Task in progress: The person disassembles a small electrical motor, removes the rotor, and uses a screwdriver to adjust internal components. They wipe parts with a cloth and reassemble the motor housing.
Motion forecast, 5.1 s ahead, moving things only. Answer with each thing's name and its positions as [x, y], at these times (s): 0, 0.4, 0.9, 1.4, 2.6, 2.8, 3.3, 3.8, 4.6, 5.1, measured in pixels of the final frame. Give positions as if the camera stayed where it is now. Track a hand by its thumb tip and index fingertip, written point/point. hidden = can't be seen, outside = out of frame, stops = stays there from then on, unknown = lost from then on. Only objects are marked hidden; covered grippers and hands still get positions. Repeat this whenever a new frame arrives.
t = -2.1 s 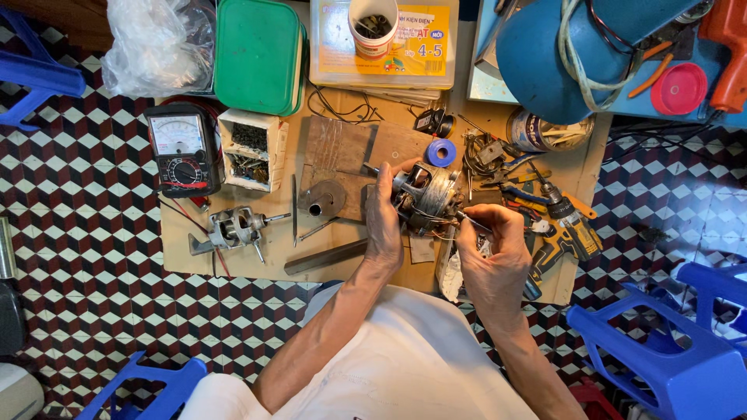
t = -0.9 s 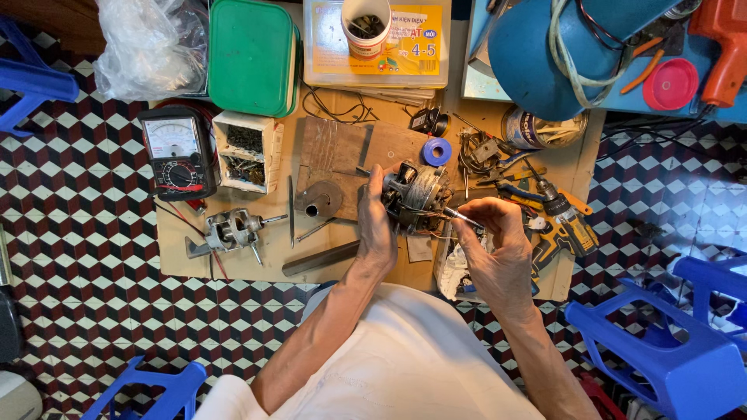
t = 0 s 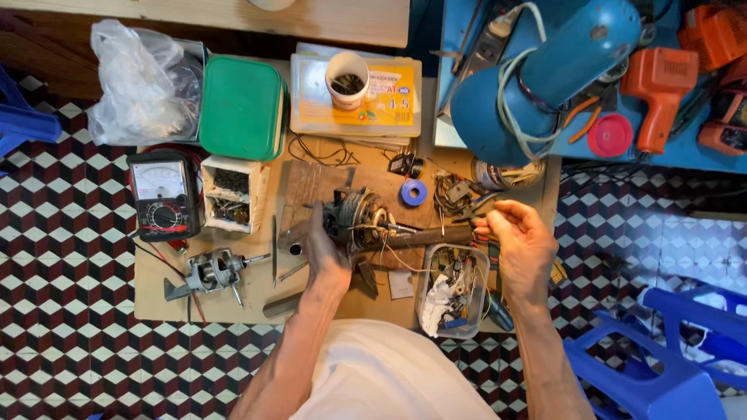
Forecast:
small electric motor body: [354, 218] [357, 224] [361, 229] [370, 226] [378, 229] [373, 227] [387, 247] [393, 244] [390, 211] [400, 214]
rotor with steel shaft: [400, 228] [400, 234] [405, 241] [407, 241] [403, 240] [398, 238] [404, 257] [417, 259] [438, 232] [443, 222]
left hand: [319, 202]/[338, 199] [316, 211]/[334, 204] [324, 208]/[347, 200] [329, 206]/[350, 200] [347, 208]/[374, 212] [340, 209]/[366, 206] [352, 219]/[385, 227] [359, 212]/[386, 226] [345, 188]/[377, 182] [372, 207]/[395, 200]
right hand: [494, 214]/[497, 205] [477, 123]/[489, 115] [481, 126]/[486, 121] [404, 249]/[410, 236] [403, 253]/[412, 240] [399, 251]/[412, 244] [415, 266]/[424, 277] [428, 275]/[434, 277] [415, 297]/[414, 283] [386, 285]/[400, 292]

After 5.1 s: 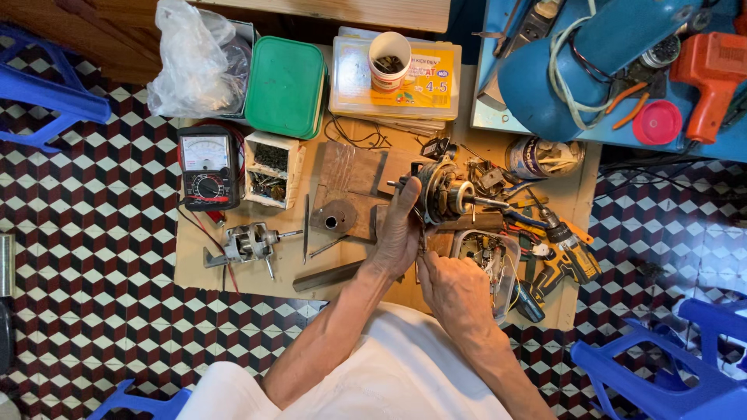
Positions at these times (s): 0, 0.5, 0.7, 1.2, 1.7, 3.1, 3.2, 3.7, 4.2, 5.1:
small electric motor body: [438, 192] [432, 199] [430, 202] [428, 206] [421, 219] [405, 218] [405, 217] [402, 208] stops
rotor with steel shaft: [480, 202] [477, 211] [472, 215] [465, 223] [463, 234] [512, 267] [510, 267] [502, 260] [505, 256] [514, 240]
left hand: [413, 183]/[433, 181] [424, 200]/[429, 182] [421, 204]/[427, 189] [418, 210]/[423, 197] [422, 223]/[421, 202] [424, 217]/[394, 202] [426, 216]/[392, 199] [424, 202]/[379, 187] [403, 171]/[377, 159] [420, 150]/[420, 154]
right hand: [420, 263]/[433, 272] [493, 230]/[506, 206] [474, 226]/[489, 210] [451, 235]/[465, 204] [452, 233]/[454, 226] [534, 275]/[525, 263] [530, 274]/[521, 261] [521, 267]/[512, 256] [525, 264]/[513, 254] [535, 250]/[525, 240]

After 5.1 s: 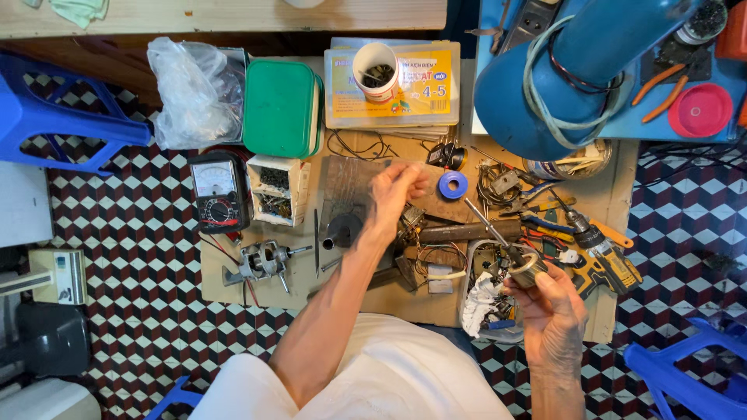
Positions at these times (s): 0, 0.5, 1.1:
rotor with steel shaft: [522, 265] [514, 238] [511, 238]
left hand: [416, 167]/[419, 169] [442, 168]/[451, 165] [438, 170]/[445, 168]
right hand: [544, 279]/[537, 264] [533, 249]/[530, 234] [521, 252]/[528, 230]

